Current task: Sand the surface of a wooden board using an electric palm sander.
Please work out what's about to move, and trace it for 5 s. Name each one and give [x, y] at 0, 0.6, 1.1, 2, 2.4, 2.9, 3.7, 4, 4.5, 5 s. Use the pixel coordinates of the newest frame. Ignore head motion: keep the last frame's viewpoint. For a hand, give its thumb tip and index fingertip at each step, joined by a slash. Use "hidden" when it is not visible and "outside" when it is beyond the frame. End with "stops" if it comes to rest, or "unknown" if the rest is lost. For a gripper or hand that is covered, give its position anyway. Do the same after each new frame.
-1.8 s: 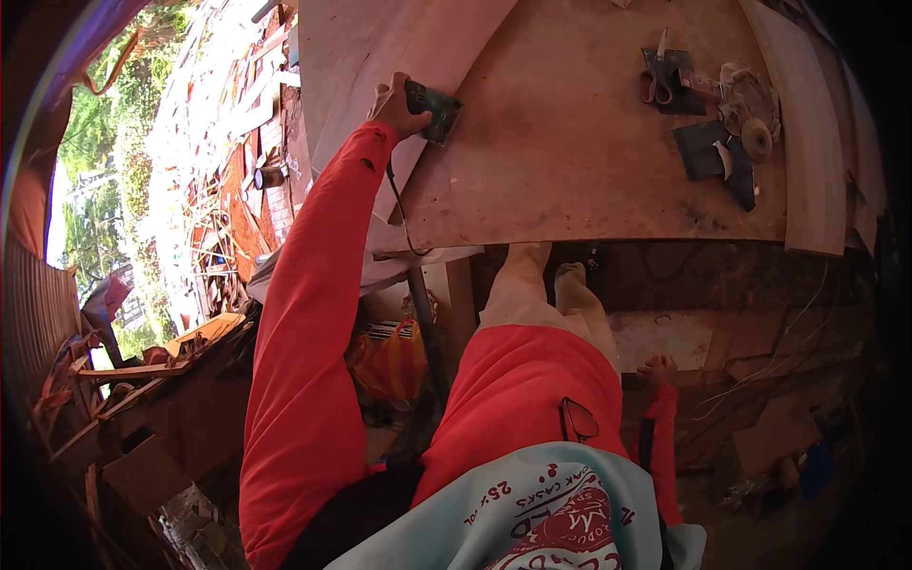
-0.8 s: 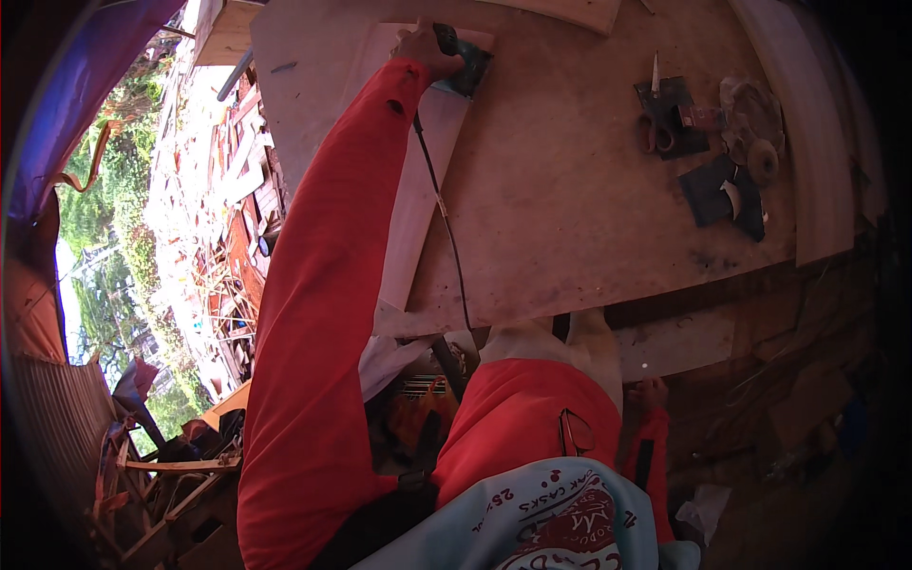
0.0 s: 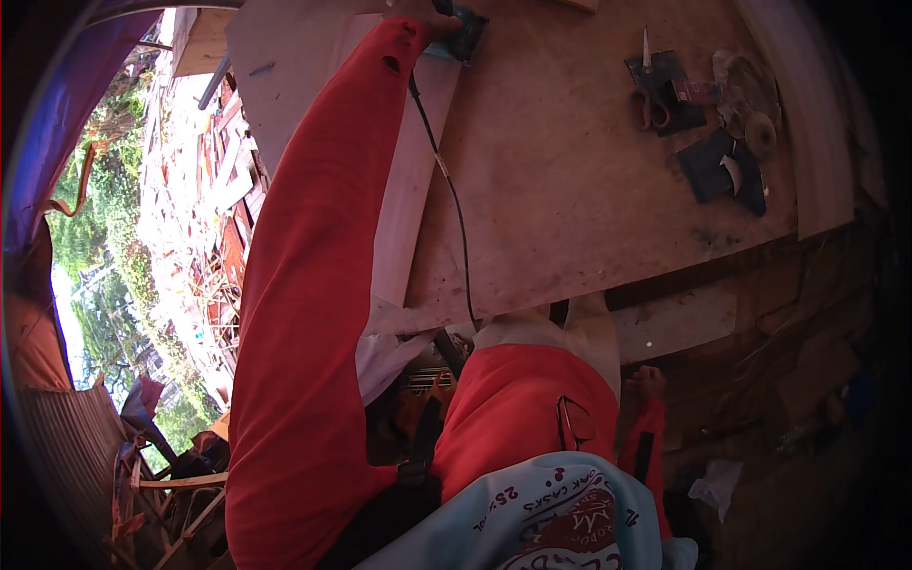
green electric palm sander: [459, 31] [429, 83] [416, 132] [390, 259] [392, 289] [361, 271] [351, 264] [372, 274] [371, 247] [378, 210]
left hand: [453, 21]/outside [426, 82]/[391, 41] [412, 135]/[377, 101] [386, 264]/[351, 241] [391, 296]/[354, 278] [359, 276]/[326, 262] [348, 267]/[316, 257] [367, 279]/[333, 264] [368, 253]/[334, 234] [373, 219]/[341, 193]
right hand: [642, 365]/[640, 367] [660, 349]/[658, 351] [673, 339]/[672, 341] [682, 317]/[681, 317] [677, 311]/[677, 312] [682, 312]/[681, 312] [676, 307]/[676, 308] [674, 307]/[674, 308] [673, 313]/[672, 313] [670, 322]/[668, 323]

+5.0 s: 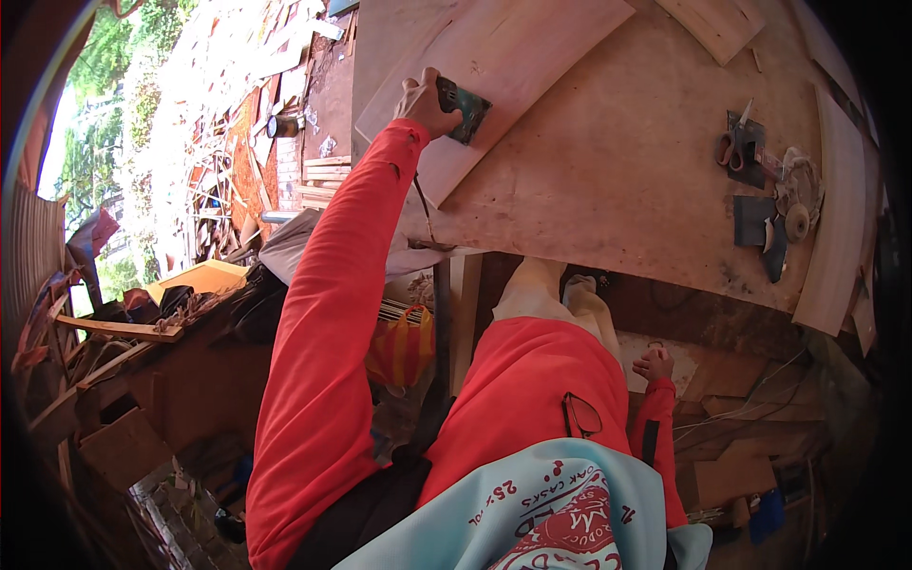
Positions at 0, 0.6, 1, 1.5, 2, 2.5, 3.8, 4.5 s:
green electric palm sander: [463, 108] [521, 55] [548, 24] outside outside outside [490, 27] [458, 71]
left hand: [455, 113]/[435, 77] [514, 54]/[499, 19] [545, 21]/outside outside outside outside [488, 21]/outside [454, 65]/[430, 37]
right hand: [652, 347]/[649, 348] [644, 356]/[642, 357] [634, 361]/[632, 362] [618, 367]/[613, 370] [613, 370]/[609, 372] [607, 376]/[604, 379] [632, 367]/[630, 368] [641, 368]/[639, 368]

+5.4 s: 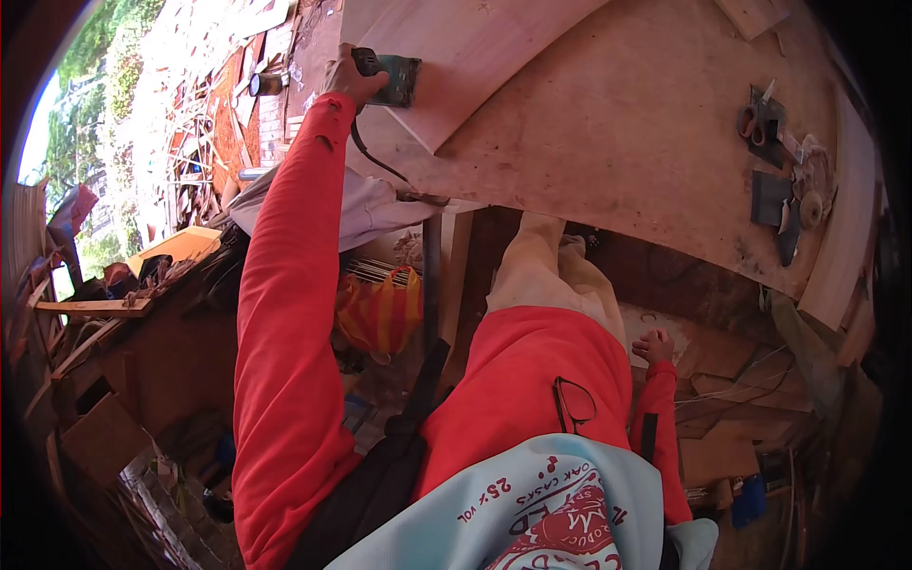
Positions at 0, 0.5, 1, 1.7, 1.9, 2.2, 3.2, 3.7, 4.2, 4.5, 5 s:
green electric palm sander: [389, 78] [408, 102] [441, 79] [509, 5] outside outside outside outside outside [557, 10] [512, 48]
left hand: [383, 75]/[355, 50] [403, 105]/[373, 73] [438, 82]/[411, 46] [505, 6]/outside outside outside outside outside outside [552, 7]/outside [505, 51]/[485, 9]
right hand: [652, 329]/[648, 330] [655, 315]/[652, 315] [648, 318]/[645, 317] [638, 322]/[635, 320] [636, 321]/[632, 321] [625, 329]/[622, 330] [610, 336]/[606, 338] [612, 338]/[606, 337] [624, 337]/[620, 338] [630, 338]/[627, 338] [642, 331]/[639, 332]

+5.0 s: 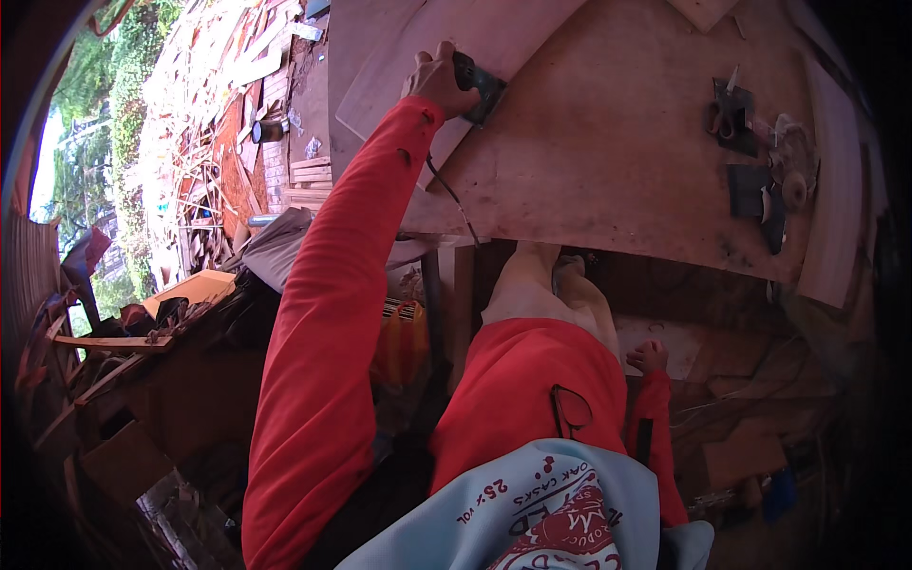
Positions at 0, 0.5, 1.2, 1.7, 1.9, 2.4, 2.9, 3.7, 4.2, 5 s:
green electric palm sander: [479, 88] [439, 142] [401, 154] [358, 126] [347, 118] [372, 79] [410, 30] outside outside outside
left hand: [472, 92]/[451, 54] [434, 150]/[408, 114] [397, 157]/[366, 130] [352, 124]/[326, 112] [342, 115]/[315, 105] [368, 76]/[342, 59] [403, 26]/[377, 5] outside outside outside
right hand: [644, 341]/[642, 341] [654, 331]/[651, 332] [661, 325]/[659, 326] [656, 333]/[654, 334] [654, 331]/[652, 332] [648, 319]/[645, 320] [643, 339]/[641, 340] [627, 351]/[625, 355] [618, 350]/[615, 355] [612, 353]/[609, 356]

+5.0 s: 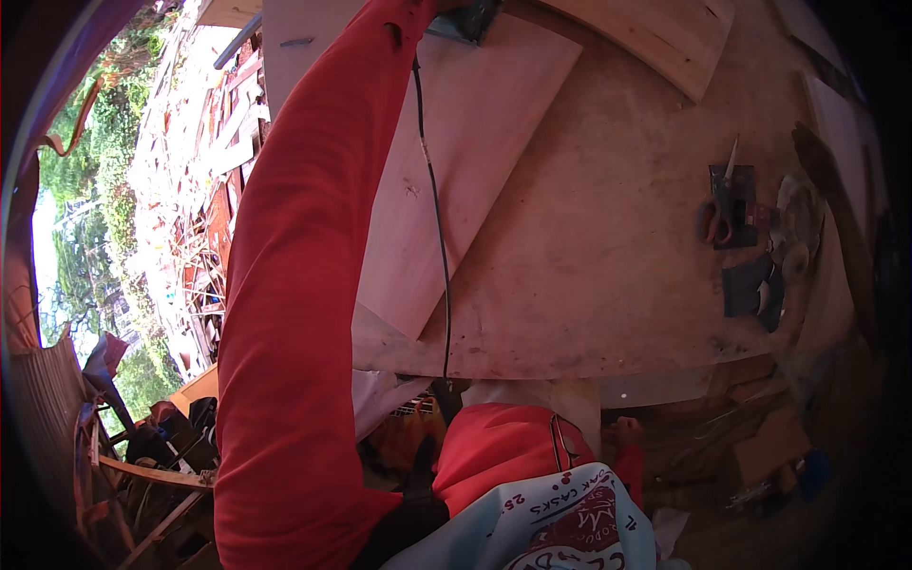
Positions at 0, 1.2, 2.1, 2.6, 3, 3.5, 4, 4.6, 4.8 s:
green electric palm sander: [469, 17] [389, 125] [370, 190] [355, 227] [335, 246] [363, 271] [379, 230] [418, 165] [418, 171]
left hand: outside [385, 128]/[347, 82] [360, 190]/[330, 161] [345, 226]/[319, 206] [326, 247]/[303, 230] [358, 275]/[325, 256] [373, 237]/[338, 208] [412, 168]/[374, 126] [412, 173]/[373, 132]
right hand: [621, 416]/[619, 417] [632, 407]/[629, 408] [646, 407]/[644, 406] [656, 401]/[656, 401] [649, 396]/[647, 398] [654, 393]/[653, 393] [653, 394]/[652, 393] [647, 399]/[645, 398] [648, 400]/[645, 399]

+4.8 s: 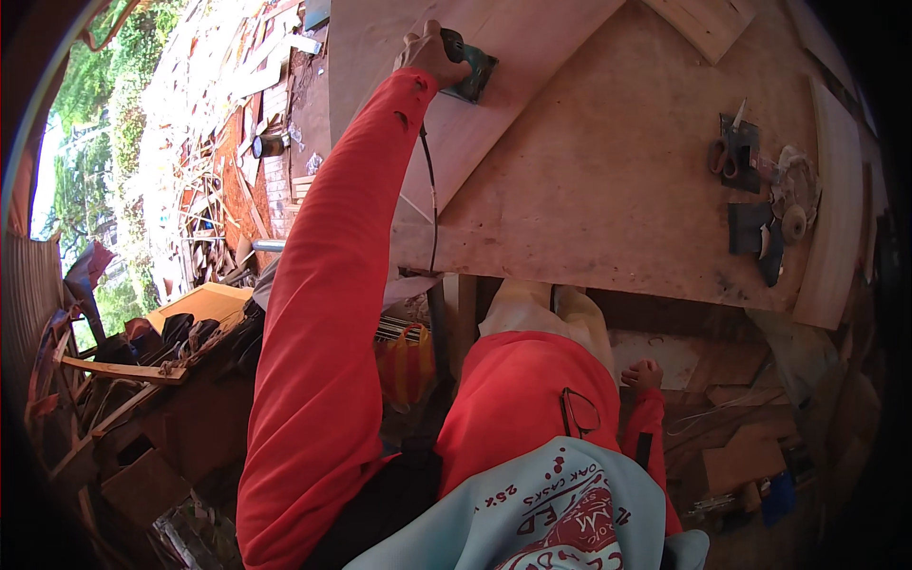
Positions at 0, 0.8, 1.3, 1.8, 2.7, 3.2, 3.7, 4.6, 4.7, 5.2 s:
green electric palm sander: [469, 67] [406, 138] [371, 146] [423, 160] [495, 50] [515, 76] [495, 82] [526, 13] stops
left hand: [464, 66]/[435, 29] [399, 137]/[371, 111] [366, 145]/[339, 125] [420, 164]/[389, 130] [491, 45]/[469, 9] [511, 77]/[490, 39] [492, 82]/[473, 42] [522, 10]/outside stops
right hand: [640, 359]/[638, 359] [648, 355]/[646, 355] [642, 358]/[639, 358] [642, 352]/[639, 353] [629, 352]/[627, 355] [660, 334]/[658, 336] [626, 360]/[626, 363] [725, 92]/[741, 69] [715, 61]/[732, 37] [713, 33]/[729, 11]

